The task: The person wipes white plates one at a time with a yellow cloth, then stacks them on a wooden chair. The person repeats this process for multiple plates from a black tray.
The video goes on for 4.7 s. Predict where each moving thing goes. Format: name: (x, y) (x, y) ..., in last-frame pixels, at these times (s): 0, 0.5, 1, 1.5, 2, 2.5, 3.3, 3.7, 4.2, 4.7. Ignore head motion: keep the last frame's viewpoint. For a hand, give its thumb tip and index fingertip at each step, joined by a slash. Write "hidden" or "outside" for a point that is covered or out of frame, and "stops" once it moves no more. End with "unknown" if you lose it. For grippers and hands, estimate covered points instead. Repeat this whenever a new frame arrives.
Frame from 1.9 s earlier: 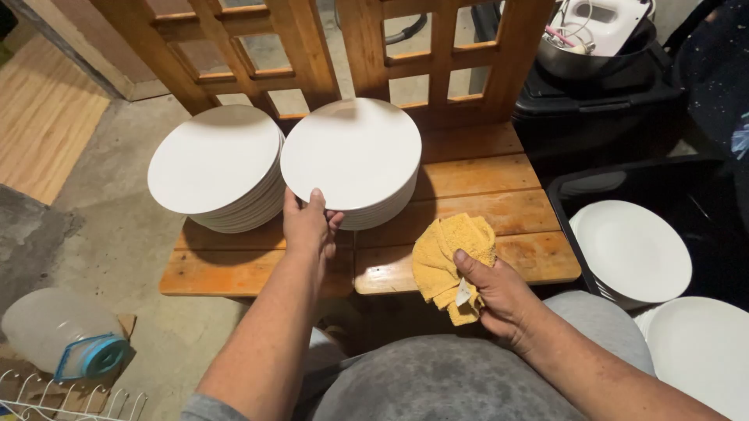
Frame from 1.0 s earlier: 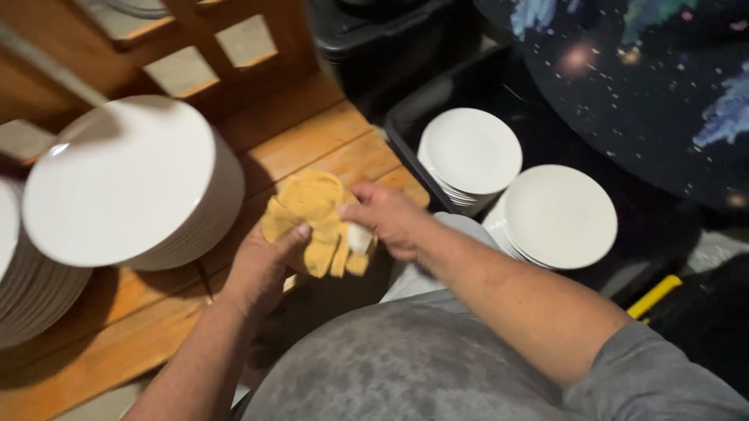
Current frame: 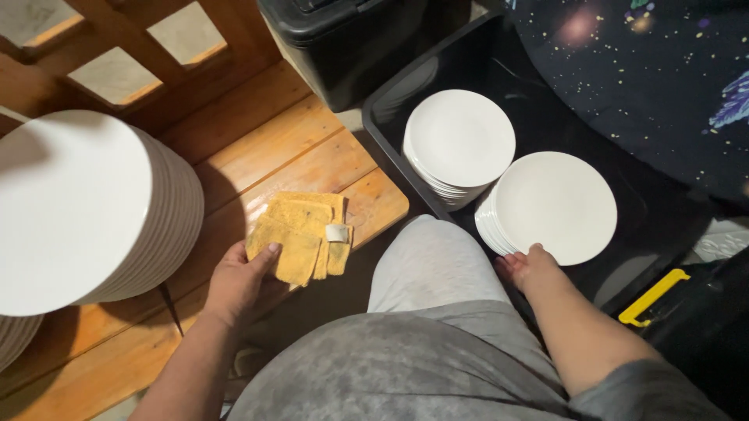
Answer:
yellow cloth: (300, 236) (297, 239) (245, 289) (217, 322) (253, 295) (303, 240) (275, 180) (262, 226) (302, 264) (275, 169)
white plate: (555, 208) (553, 200) (368, 141) (299, 215) (295, 216) (295, 216) (297, 219) (289, 219) (282, 217) (294, 217)
left hand: (275, 246)/(273, 246) (272, 251)/(271, 243) (226, 288)/(224, 265) (181, 319)/(192, 288) (225, 280)/(230, 252) (256, 228)/(242, 200) (280, 304)/(227, 239) (277, 302)/(227, 244) (270, 302)/(218, 233) (273, 299)/(215, 234)
right hand: (537, 243)/(519, 250) (547, 224)/(528, 212) (426, 175)/(416, 178) (364, 226)/(357, 235) (362, 251)/(362, 271) (301, 234)/(322, 182) (263, 220)/(251, 167) (264, 266)/(244, 222) (315, 310)/(284, 266) (259, 212)/(254, 158)

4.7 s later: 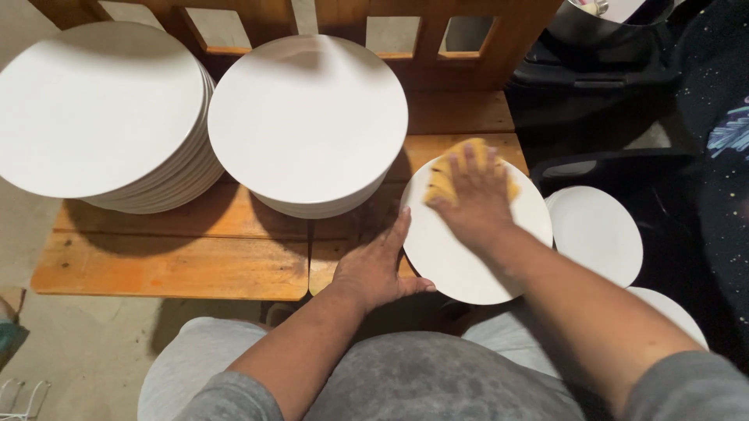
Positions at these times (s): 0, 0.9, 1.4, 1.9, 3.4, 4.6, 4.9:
yellow cloth: (468, 175) (577, 302) (570, 249) (531, 237) (638, 403) (442, 283) (442, 284)
white plate: (476, 228) (484, 229) (528, 197) (510, 262) (541, 245) (322, 144) (322, 137)
left hand: (433, 290)/(403, 205) (453, 282)/(496, 265) (522, 238)/(520, 209) (493, 286)/(497, 250) (455, 348)/(519, 330) (272, 197)/(274, 185) (274, 184)/(280, 174)
right hand: (431, 203)/(451, 156) (596, 295)/(570, 268) (554, 278)/(582, 223) (512, 283)/(558, 218) (748, 355)/(578, 279) (460, 264)/(429, 265) (459, 266)/(426, 268)

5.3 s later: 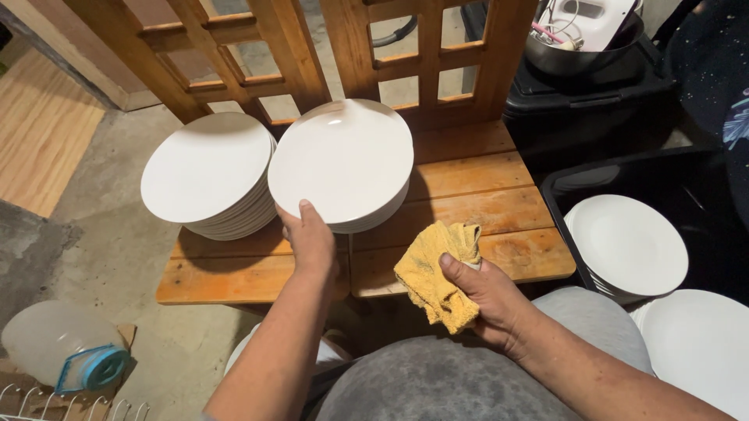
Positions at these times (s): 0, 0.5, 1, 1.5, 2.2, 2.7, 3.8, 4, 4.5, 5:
yellow cloth: (439, 272) (446, 278) (444, 262) (441, 264) (449, 261) (463, 247) (459, 250) (459, 249) (412, 277) (438, 271)
white plate: (628, 244) (628, 244) (628, 244) (628, 244) (628, 244) (628, 244) (644, 238) (657, 208) (497, 220) (482, 236)
left hand: (303, 203)/(276, 199) (308, 189)/(278, 194) (422, 263)/(421, 239) (435, 274)/(431, 255) (442, 268)/(442, 250) (445, 252)/(442, 243) (439, 255)/(434, 242) (440, 253)/(437, 241) (395, 281)/(395, 256) (424, 273)/(422, 243)
right hand: (446, 253)/(428, 261) (451, 261)/(432, 266) (451, 295)/(470, 226) (448, 309)/(451, 270) (579, 352)/(549, 346) (654, 283)/(635, 283) (650, 275)/(632, 274) (666, 263)/(647, 262) (530, 256)/(518, 263) (506, 285)/(494, 300)

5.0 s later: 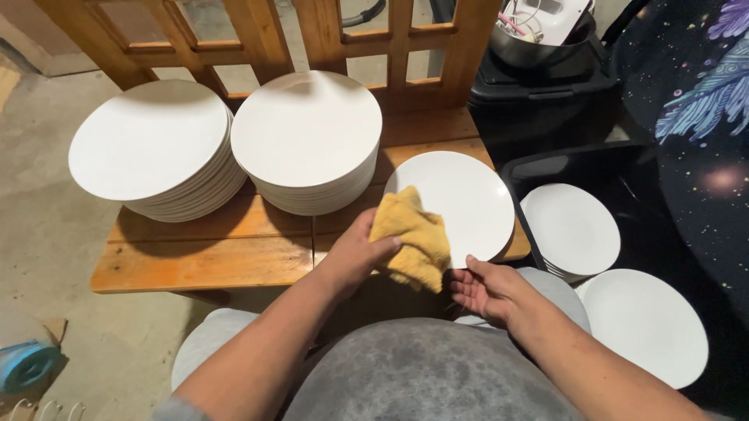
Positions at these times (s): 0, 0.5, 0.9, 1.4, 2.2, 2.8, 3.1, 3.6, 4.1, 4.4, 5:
yellow cloth: (411, 239) (455, 239) (442, 208) (440, 172) (410, 190) (468, 197) (425, 174) (453, 192) (472, 229) (447, 166) (464, 257)
white plate: (451, 209) (447, 204) (443, 202) (443, 205) (447, 196) (440, 204) (437, 204) (435, 207) (435, 207) (437, 207) (447, 203)
left hand: (398, 240)/(396, 212) (435, 228)/(437, 202) (399, 248)/(380, 199) (412, 262)/(381, 198) (411, 260)/(379, 221) (413, 258)/(378, 196) (410, 258)/(371, 197) (407, 258)/(369, 198) (408, 261)/(368, 197) (410, 261)/(370, 198) (423, 273)/(430, 217)
right hand: (471, 257)/(459, 271) (475, 234)/(474, 208) (447, 234)/(457, 189) (411, 198)/(423, 159) (385, 224)/(392, 187) (453, 223)/(453, 187) (399, 201)/(405, 162) (436, 219)/(437, 183) (468, 260)/(463, 222) (421, 195)/(427, 157) (469, 296)/(445, 251)

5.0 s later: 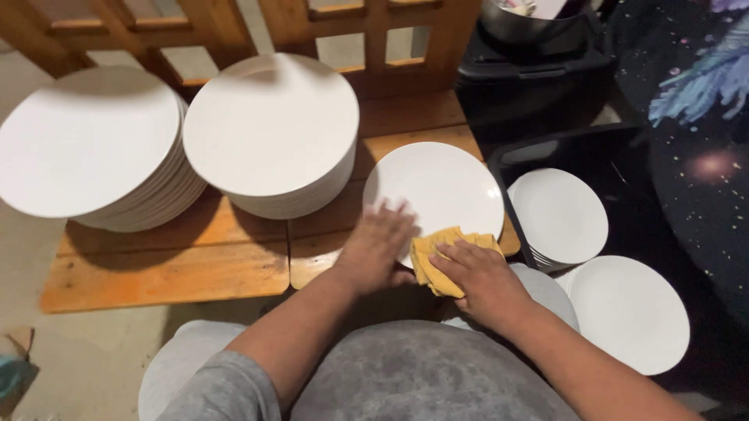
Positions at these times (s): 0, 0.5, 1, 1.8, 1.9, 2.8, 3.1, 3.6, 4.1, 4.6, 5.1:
yellow cloth: (452, 260) (568, 237) (460, 232) (455, 222) (420, 259) (529, 335) (513, 312) (410, 230) (370, 261) (377, 262) (379, 263)
white plate: (433, 205) (449, 190) (477, 199) (470, 268) (471, 263) (491, 226) (430, 218) (271, 209) (60, 148) (70, 150) (60, 149)
left hand: (409, 277)/(415, 219) (417, 242)/(455, 215) (424, 216)/(434, 203) (434, 293)/(433, 248) (435, 303)/(436, 262) (426, 334)/(471, 308) (375, 328)/(402, 285) (190, 272)/(205, 242) (43, 215)/(47, 198) (47, 203)/(50, 195) (29, 210)/(37, 199)
right hand: (457, 300)/(432, 254) (606, 229)/(570, 207) (449, 289)/(473, 229) (456, 270)/(462, 201) (423, 333)/(401, 289) (543, 239)/(483, 234) (504, 260)/(488, 249) (398, 207)/(376, 216) (379, 245)/(361, 247) (383, 248)/(366, 249) (384, 248)/(365, 249)

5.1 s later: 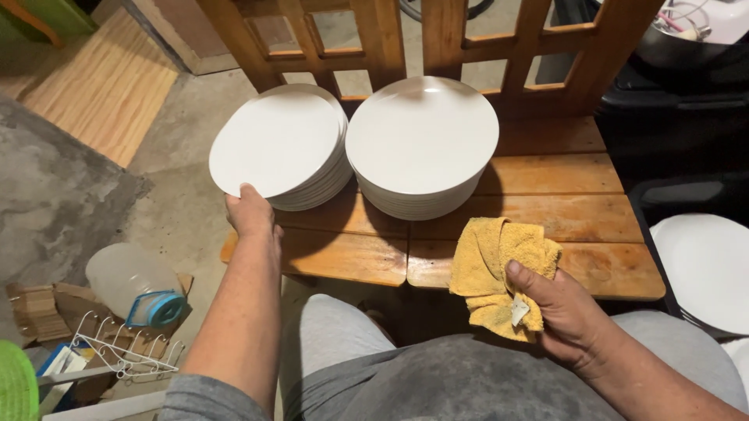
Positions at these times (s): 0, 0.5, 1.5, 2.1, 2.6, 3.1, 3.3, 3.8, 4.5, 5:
yellow cloth: (502, 276) (507, 275) (534, 262) (515, 249) (520, 253) (518, 251) (519, 251) (513, 250) (474, 255) (512, 259)
white plate: (708, 269) (708, 269) (708, 269) (708, 269) (740, 254) (731, 257) (729, 260) outside (571, 228) (563, 231)
left hand: (243, 186)/(245, 179) (254, 174)/(229, 181) (530, 256)/(528, 242) (502, 254)/(490, 231) (506, 257)/(494, 233) (504, 255)/(491, 231) (504, 254)/(491, 231) (492, 250)/(494, 231) (466, 251)/(470, 234) (507, 257)/(511, 235)
right hand: (512, 262)/(489, 261) (518, 263)/(493, 262) (560, 252)/(549, 238) (738, 302)/(721, 306) (723, 300)/(703, 318) (720, 312)/(704, 311) (711, 310)/(706, 307) outside/(741, 277) (595, 285)/(586, 282) (604, 297)/(586, 304)

